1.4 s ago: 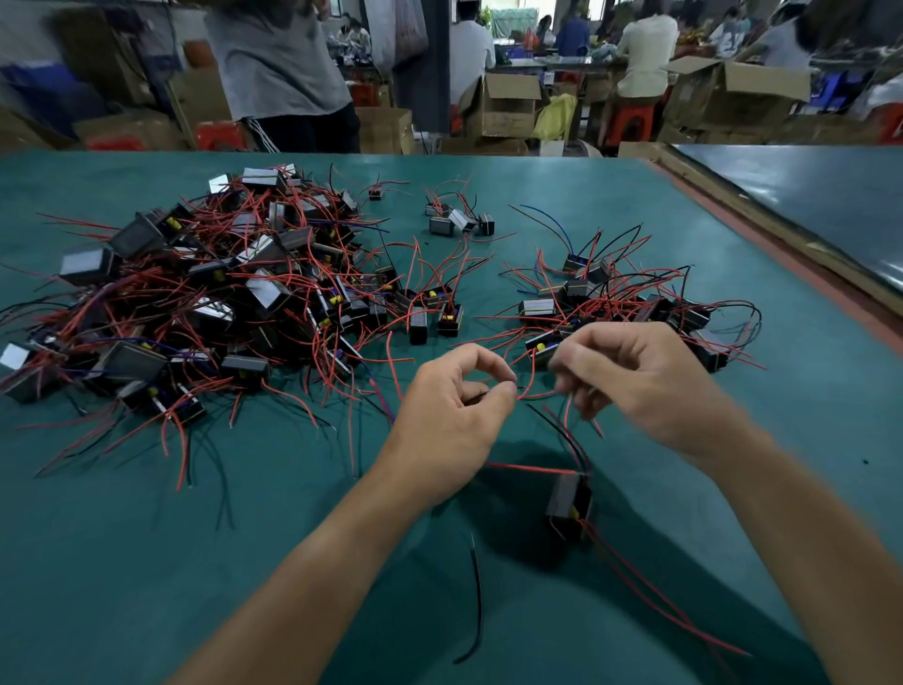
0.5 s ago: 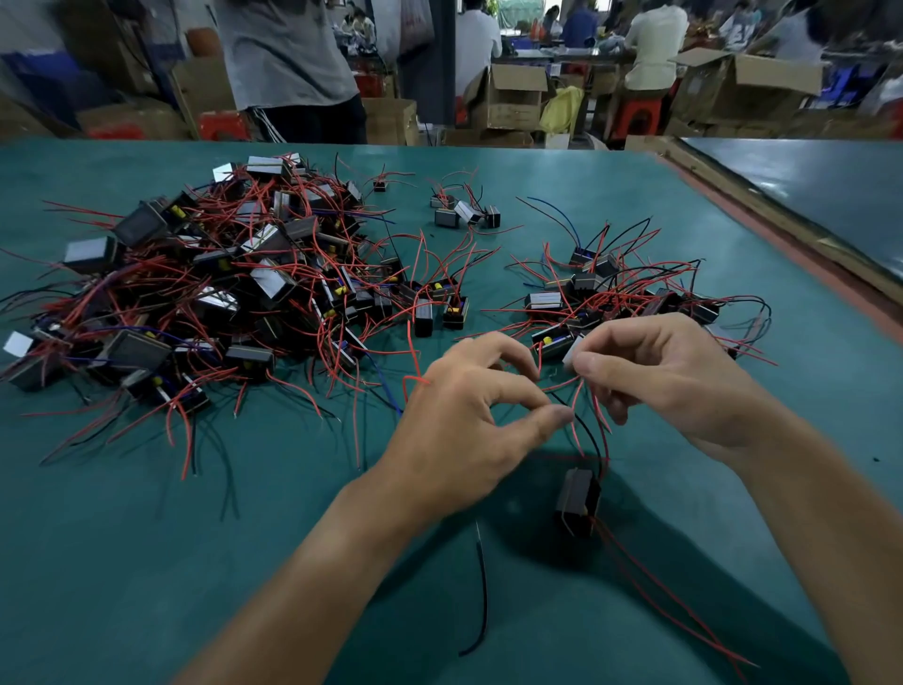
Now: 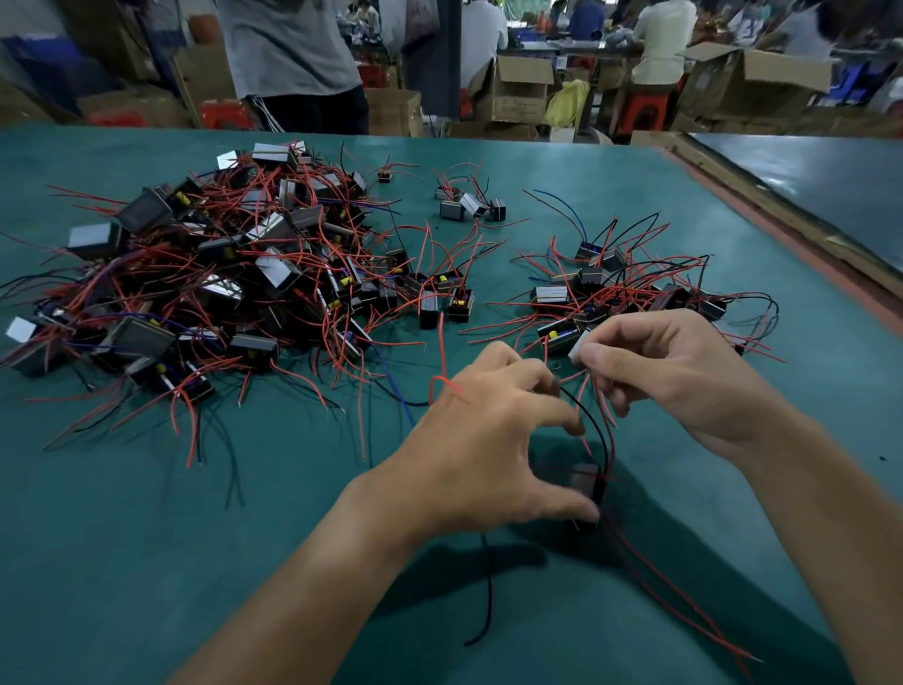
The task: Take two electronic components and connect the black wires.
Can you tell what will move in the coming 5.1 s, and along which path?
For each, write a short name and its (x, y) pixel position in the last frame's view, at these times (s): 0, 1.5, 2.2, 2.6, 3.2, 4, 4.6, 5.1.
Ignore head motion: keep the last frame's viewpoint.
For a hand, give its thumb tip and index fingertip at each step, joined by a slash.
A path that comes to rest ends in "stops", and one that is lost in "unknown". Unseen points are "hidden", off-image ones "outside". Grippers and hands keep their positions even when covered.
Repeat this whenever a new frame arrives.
left hand: (602, 511)/(582, 439) (531, 348)/(539, 363) (566, 375)/(566, 375) (565, 385)/(565, 400) (563, 387)/(559, 404) (572, 389)/(582, 399) (550, 392)/(550, 411) (571, 392)/(551, 417)
right hand: (584, 354)/(577, 367) (580, 370)/(571, 370) (567, 369)/(556, 359) (562, 367)/(560, 392) (551, 362)/(582, 410) (550, 356)/(575, 392) (557, 386)/(552, 395) (553, 403)/(574, 425)

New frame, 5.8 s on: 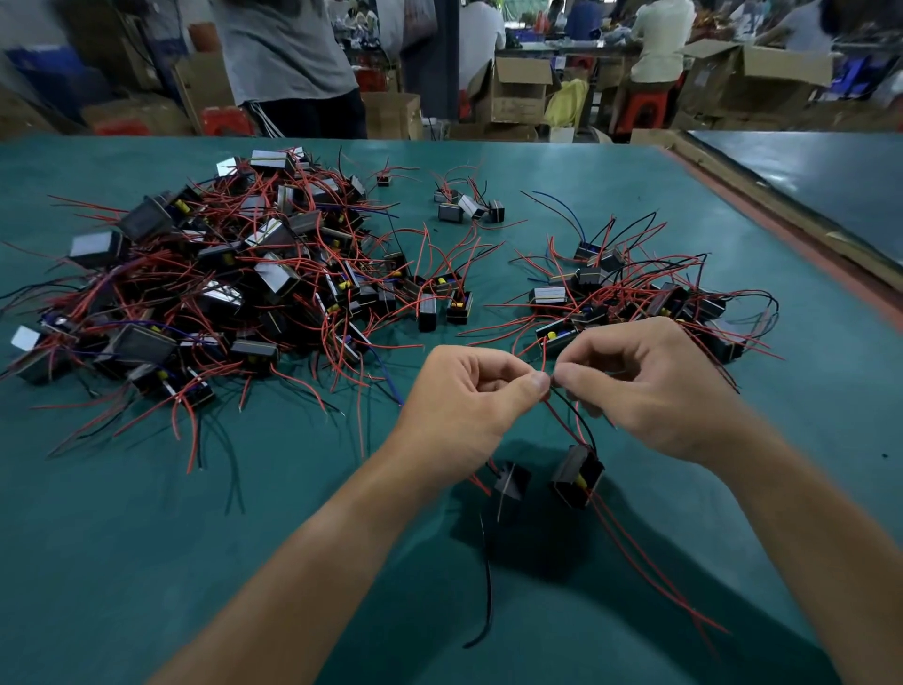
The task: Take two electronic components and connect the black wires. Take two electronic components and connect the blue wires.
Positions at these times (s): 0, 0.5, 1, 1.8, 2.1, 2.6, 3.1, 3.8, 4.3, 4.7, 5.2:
black box component with long red wires: (577, 476) (575, 476) (578, 477) (591, 486) (590, 486) (579, 460) (632, 342) hidden hidden hidden hidden
small black and grey wired component: (511, 482) (509, 483) (508, 484) (509, 501) (508, 503) hidden hidden hidden hidden hidden hidden
black box component with a blue wire: hidden hidden hidden hidden hidden hidden hidden (383, 362) (509, 399) (543, 410) (578, 383)
left hand: (541, 375)/(542, 403) (536, 374)/(535, 402) (537, 373)/(538, 402) (567, 419)/(570, 425) (578, 418)/(584, 418) (574, 394)/(564, 346) (465, 351)/(426, 300) (364, 333)/(357, 317) (492, 387)/(494, 379) (476, 357)/(471, 364) (497, 377)/(489, 389)
right hand: (551, 372)/(559, 395) (545, 376)/(551, 381) (542, 379)/(551, 379) (566, 424)/(582, 446) (582, 435)/(594, 446) (604, 331)/(619, 335) (654, 310)/(644, 301) (572, 368)/(570, 378) (508, 417)/(501, 367) (543, 442)/(529, 400) (565, 417)/(573, 370)

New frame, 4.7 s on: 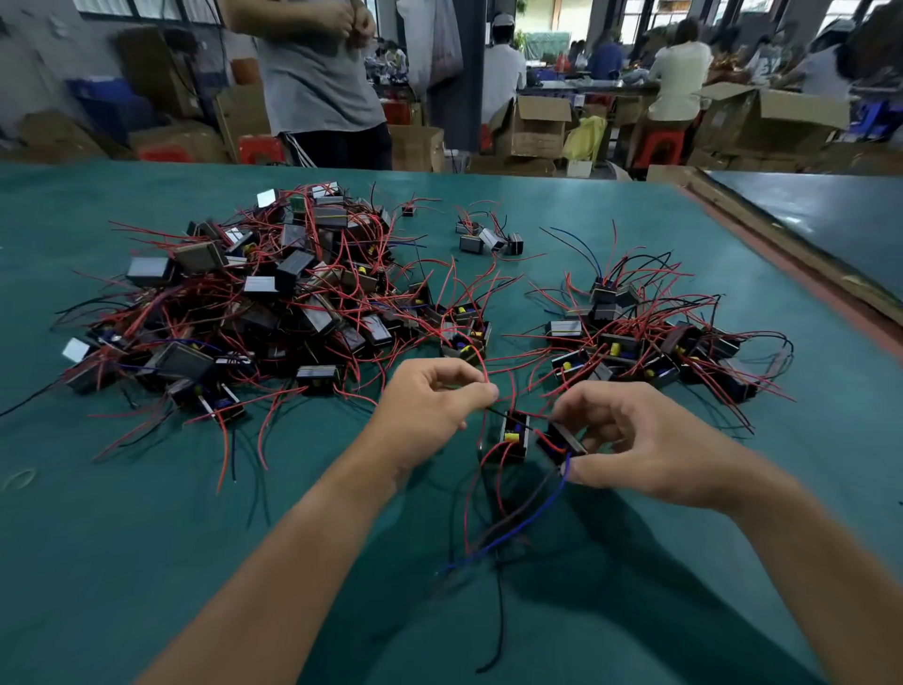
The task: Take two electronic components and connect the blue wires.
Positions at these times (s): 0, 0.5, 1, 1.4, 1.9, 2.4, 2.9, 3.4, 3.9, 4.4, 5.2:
black box component with a blue wire: (562, 443) (596, 419) (592, 434) (591, 437) (588, 437) (587, 473) (584, 488) (589, 492) (586, 493) (585, 489) (600, 492)
black component with yellow part and red wires: (514, 435) (513, 443) (403, 402) (395, 378) (383, 345) (369, 305) (440, 371) (463, 411) (473, 450) (469, 451) (462, 480)
left hand: (497, 388)/(492, 395) (517, 409)/(509, 420) (371, 344)/(383, 346) (420, 382)/(394, 396) (436, 410)/(442, 409) (372, 312)/(379, 312) (449, 382)/(451, 348) (486, 438)/(467, 394) (405, 366)/(398, 345) (467, 400)/(436, 427) (477, 403)/(492, 411)
right hand: (560, 475)/(548, 432) (583, 451)/(590, 405) (573, 457)/(577, 416) (568, 462)/(567, 428) (581, 464)/(558, 432) (566, 458)/(568, 456) (567, 437)/(596, 453) (584, 411)/(583, 433) (582, 402)/(590, 425) (586, 416)/(582, 417) (598, 396)/(597, 405)

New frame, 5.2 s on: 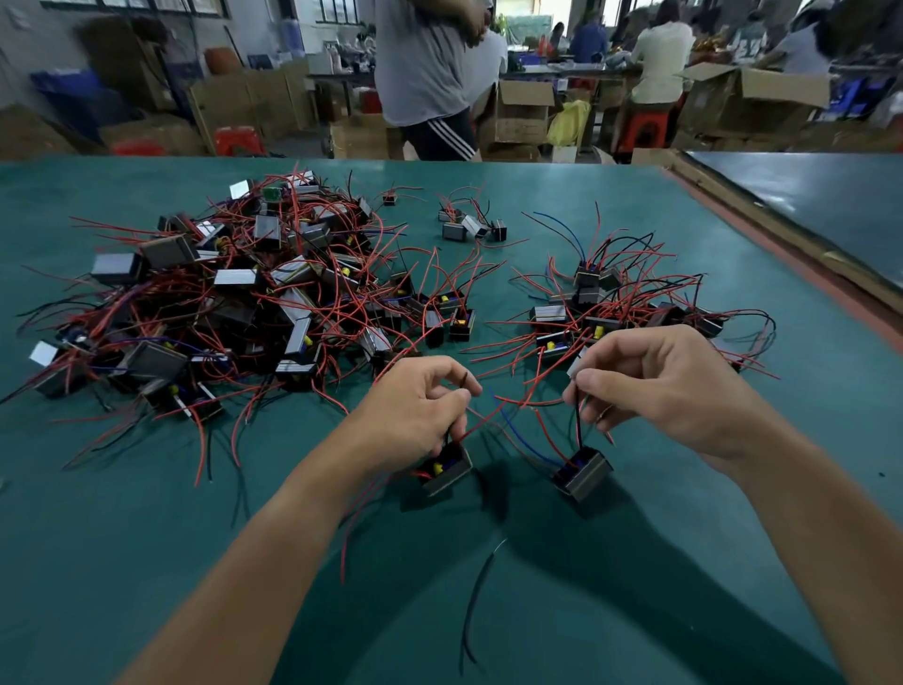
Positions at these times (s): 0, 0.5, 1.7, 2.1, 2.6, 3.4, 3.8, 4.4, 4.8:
black box component with a blue wire: (581, 475) (606, 422) (574, 473) (576, 482) (554, 427) (675, 490) (588, 489) (580, 493) (579, 493)
black component with yellow part and red wires: (443, 469) (446, 491) (468, 484) (480, 500) (471, 460) (450, 493) (472, 492) stops
left hand: (458, 391)/(473, 398) (500, 406)/(514, 417) (505, 409)/(527, 416) (520, 406)/(541, 431) (483, 359)/(510, 381) (499, 387)/(533, 410) (524, 409)/(547, 433) (529, 410)/(523, 413) (531, 416)/(523, 414)
right hand: (578, 379)/(577, 388) (603, 334)/(606, 347) (557, 406)/(570, 414) (564, 386)/(571, 399) (614, 320)/(623, 333) (666, 361)/(655, 368) (544, 419)/(552, 428) (550, 410)/(550, 411) (534, 412)/(541, 412)

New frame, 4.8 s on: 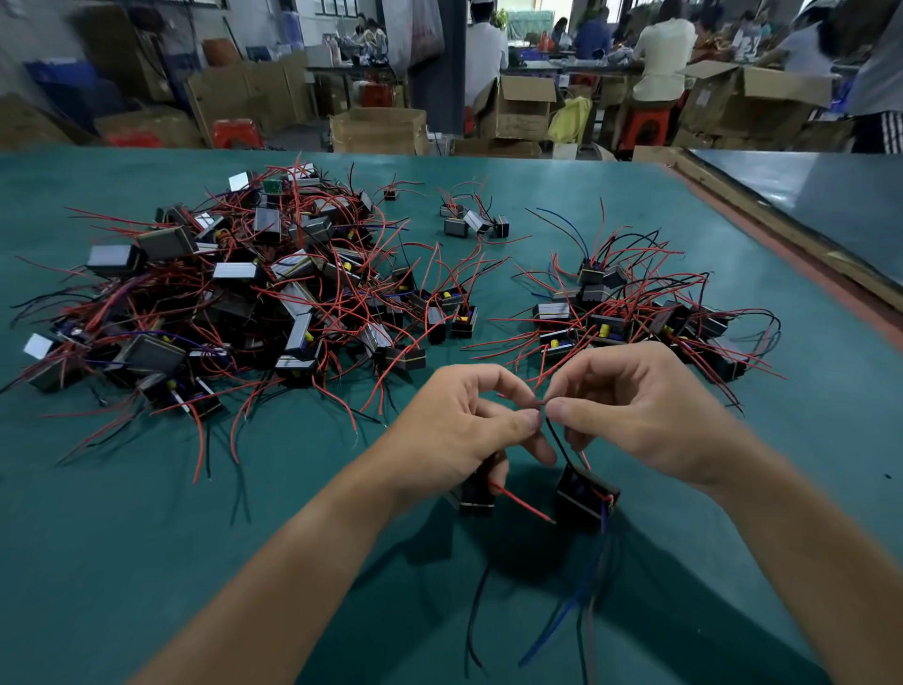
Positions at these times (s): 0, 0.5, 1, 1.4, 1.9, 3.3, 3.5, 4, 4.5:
left hand: (538, 415)/(529, 413) (543, 424)/(544, 429) (543, 438)/(552, 435) (552, 435)/(556, 442) (543, 477)/(545, 482) (553, 427)/(556, 440) (550, 427)/(556, 439) (545, 428)/(549, 446) (541, 414)/(545, 427)
right hand: (542, 410)/(548, 411) (539, 405)/(548, 415) (551, 408)/(557, 423) (553, 413)/(559, 433) (548, 430)/(561, 444) (559, 425)/(568, 438) (557, 437)/(564, 428) (550, 431)/(541, 422) (539, 421)/(550, 415)

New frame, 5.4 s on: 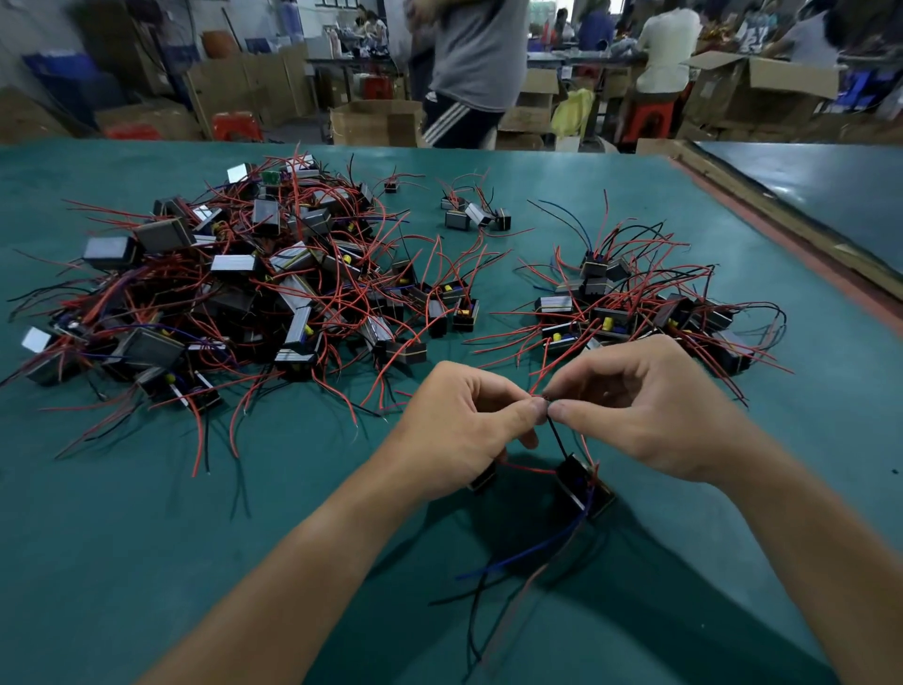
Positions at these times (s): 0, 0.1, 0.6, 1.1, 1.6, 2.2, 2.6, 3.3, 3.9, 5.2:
black component with yellow part and red wires: (483, 477) (484, 481) (487, 481) (487, 480) (489, 483) (492, 478) (497, 476) (486, 473) (503, 479) hidden
left hand: (539, 401)/(543, 425) (537, 406)/(546, 428) (556, 426)/(550, 427) (548, 426)/(550, 433) (542, 442)/(548, 433) (559, 427)/(552, 428) (549, 407)/(551, 415) stops
right hand: (545, 408)/(545, 404) (543, 411)/(545, 406) (551, 406)/(559, 420) (554, 407)/(566, 424) (557, 408)/(566, 425) (555, 414)/(561, 432) (557, 407)/(566, 428) (548, 402)/(555, 399) (553, 411)/(569, 425) (551, 409)/(561, 401)

